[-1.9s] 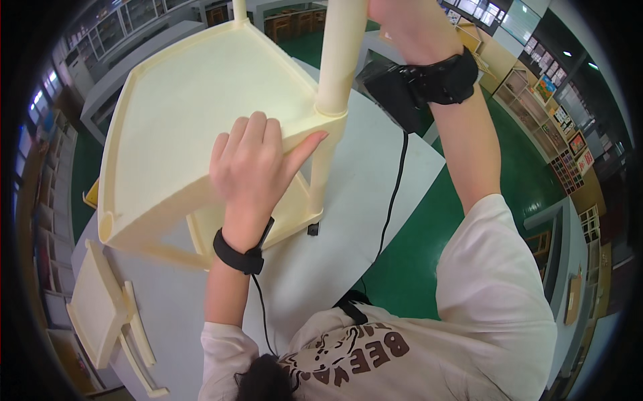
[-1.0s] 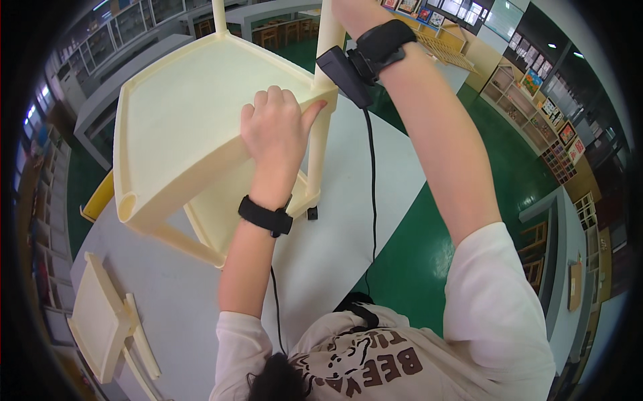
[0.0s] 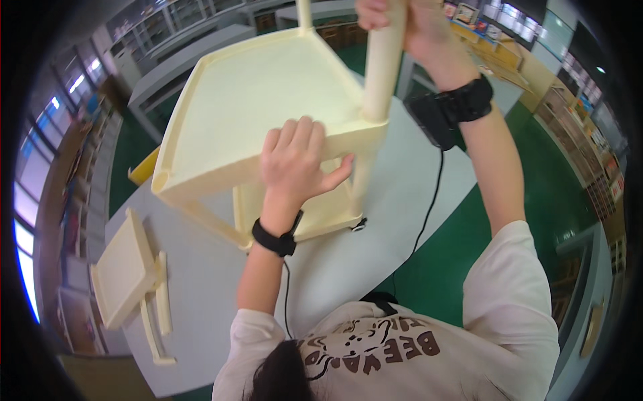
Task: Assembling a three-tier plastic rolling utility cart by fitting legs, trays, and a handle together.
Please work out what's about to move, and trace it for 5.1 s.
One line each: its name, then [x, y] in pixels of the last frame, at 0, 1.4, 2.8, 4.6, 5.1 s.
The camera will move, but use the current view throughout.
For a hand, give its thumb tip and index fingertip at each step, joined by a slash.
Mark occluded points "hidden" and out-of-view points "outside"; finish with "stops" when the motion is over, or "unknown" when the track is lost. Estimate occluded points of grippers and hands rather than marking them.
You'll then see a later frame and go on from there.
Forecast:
cream plastic rolling cart frame: [276, 150] [331, 49] [330, 63] [484, 10] [457, 28]
cream plastic leg tube: [384, 55] outside outside hidden hidden
cream plastic leg tube: [163, 296] [163, 296] [172, 341] hidden hidden
left hand: [345, 146]/[313, 143] [233, 13]/[228, 2] [155, 368]/[158, 369] unknown
right hand: outside [402, 20]/outside [454, 25]/outside unknown

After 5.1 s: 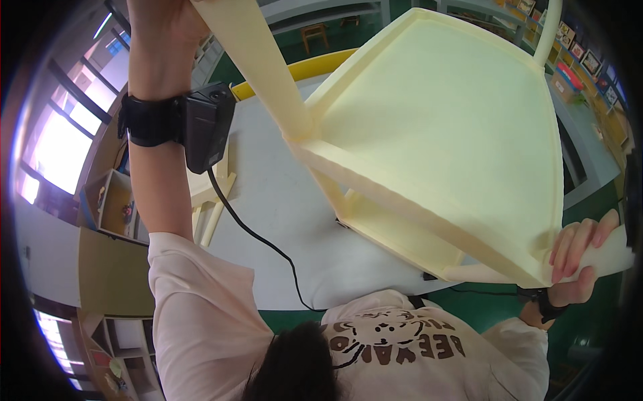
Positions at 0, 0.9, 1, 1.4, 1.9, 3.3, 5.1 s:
cream plastic rolling cart frame: [427, 180] [418, 180] [418, 182] [418, 184] [416, 189] [399, 204] [261, 194]
cream plastic leg tube: [608, 253] [582, 234] [580, 238] [583, 246] [573, 250] [598, 259] outside
cream plastic leg tube: [251, 50] [264, 71] [267, 75] [269, 71] [274, 93] [225, 106] [558, 200]
right hand: [581, 273]/[596, 234] [589, 265]/[593, 245] [588, 267]/[592, 246] [584, 268]/[589, 247] [588, 260]/[589, 241] [580, 245]/[583, 220] [400, 246]/[411, 205]

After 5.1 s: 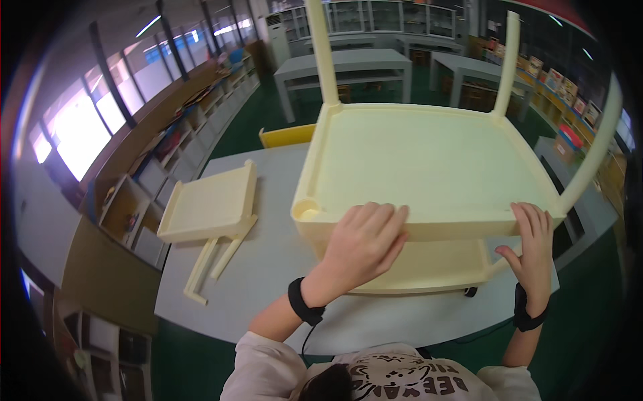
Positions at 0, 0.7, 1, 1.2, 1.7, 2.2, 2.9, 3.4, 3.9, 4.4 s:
cream plastic leg tube: [233, 249] [233, 249] [233, 249] [241, 247] [255, 250] [263, 253] [243, 216] [146, 152] [195, 131] [220, 123]
left hand: [402, 233]/[401, 210] [255, 255]/[253, 250] [244, 277]/[230, 262] [238, 277]/[222, 261] [242, 277]/[230, 273] [250, 281]/[244, 272] [262, 245]/[258, 251] [180, 137]/[190, 123] [245, 123]/[241, 127] [242, 78]/[262, 69]
right hand: [507, 240]/[516, 207] [523, 221]/[533, 204] [529, 219]/[537, 202] [532, 217]/[539, 201] [530, 218]/[538, 200] [526, 218]/[533, 201] [510, 218]/[522, 203] [512, 217]/[523, 201] unknown

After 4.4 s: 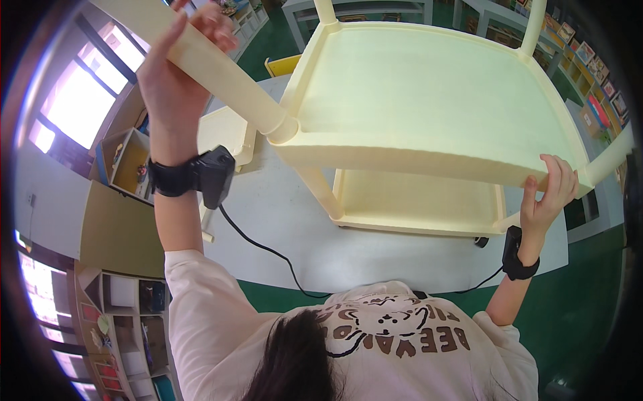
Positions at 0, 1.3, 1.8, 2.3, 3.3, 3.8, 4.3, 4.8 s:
cream plastic rolling cart frame: [424, 138] [420, 144] [421, 149] [420, 142] [437, 132] [432, 127] [438, 127] [426, 133]
cream plastic leg tube: [201, 60] [222, 69] [222, 73] [234, 80] [255, 81] [237, 48] [237, 49] [257, 68]
left hand: [179, 11]/outside outside outside outside outside outside outside/[232, 1] outside/[242, 7]
right hand: [531, 169]/[545, 152] [539, 177]/[549, 158] [546, 173]/[551, 161] [537, 172]/[549, 161] [517, 151]/[538, 147] [517, 153]/[537, 147] [517, 157]/[537, 148] [523, 157]/[538, 148]

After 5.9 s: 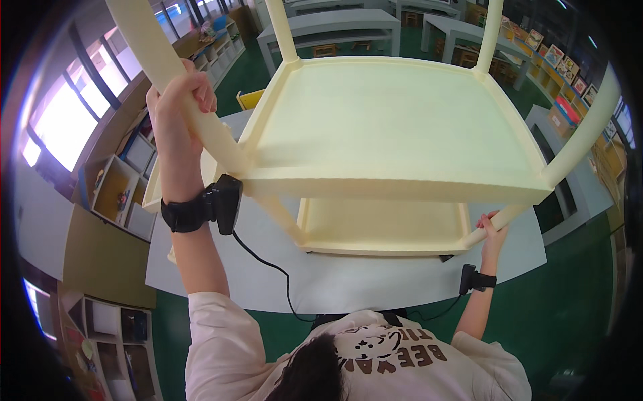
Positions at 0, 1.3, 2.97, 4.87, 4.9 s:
cream plastic rolling cart frame: [387, 165] [428, 135] [441, 132] [367, 168] [366, 167]
cream plastic leg tube: [176, 85] [247, 16] [263, 45] [232, 286] [233, 287]
left hand: [196, 69]/[193, 74] [265, 20]/[263, 23] [270, 43]/[271, 47] [202, 267]/[209, 275] [202, 267]/[209, 275]
right hand: [482, 214]/[487, 212] [489, 214]/[489, 220] [444, 226]/[446, 229] [470, 182]/[486, 168] [473, 178]/[486, 164]

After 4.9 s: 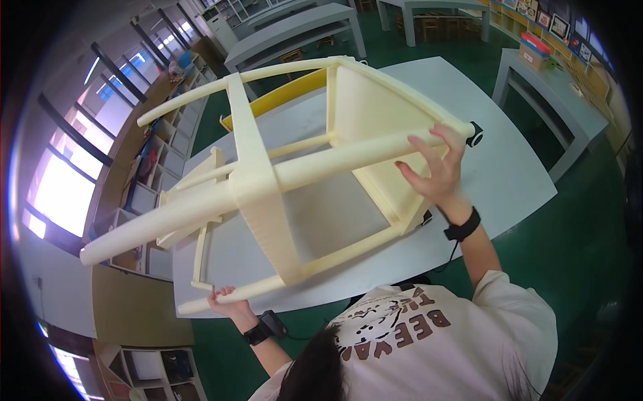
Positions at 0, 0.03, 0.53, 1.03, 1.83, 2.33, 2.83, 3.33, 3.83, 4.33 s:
cream plastic rolling cart frame: [306, 175] [306, 175] [303, 174] [317, 164] [322, 158] [341, 152] [355, 144] [365, 143] [360, 142] [353, 146]
cream plastic leg tube: [229, 298] [231, 298] [230, 290] [248, 261] [274, 256] [283, 260] [283, 260] hidden hidden hidden
cream plastic tray: [193, 195] [193, 195] [193, 195] [193, 195] [193, 195] [193, 195] [192, 205] [195, 209] [201, 200] [224, 201]
left hand: [210, 289]/[217, 293] [210, 288]/[217, 293] [218, 280]/[222, 284] [239, 252]/[248, 257] [269, 249]/[283, 255] [219, 265]/[225, 268] [202, 198]/[198, 197] [219, 198]/[213, 197] [215, 214]/[210, 214] [227, 237]/[219, 238]
right hand: [406, 160]/[409, 144] [407, 155]/[409, 139] [409, 153]/[418, 146] [415, 149]/[423, 144] [427, 155]/[430, 151] [452, 149]/[457, 146] [463, 157]/[470, 155] [470, 161]/[478, 160] [470, 158]/[475, 157] [464, 156]/[468, 153]

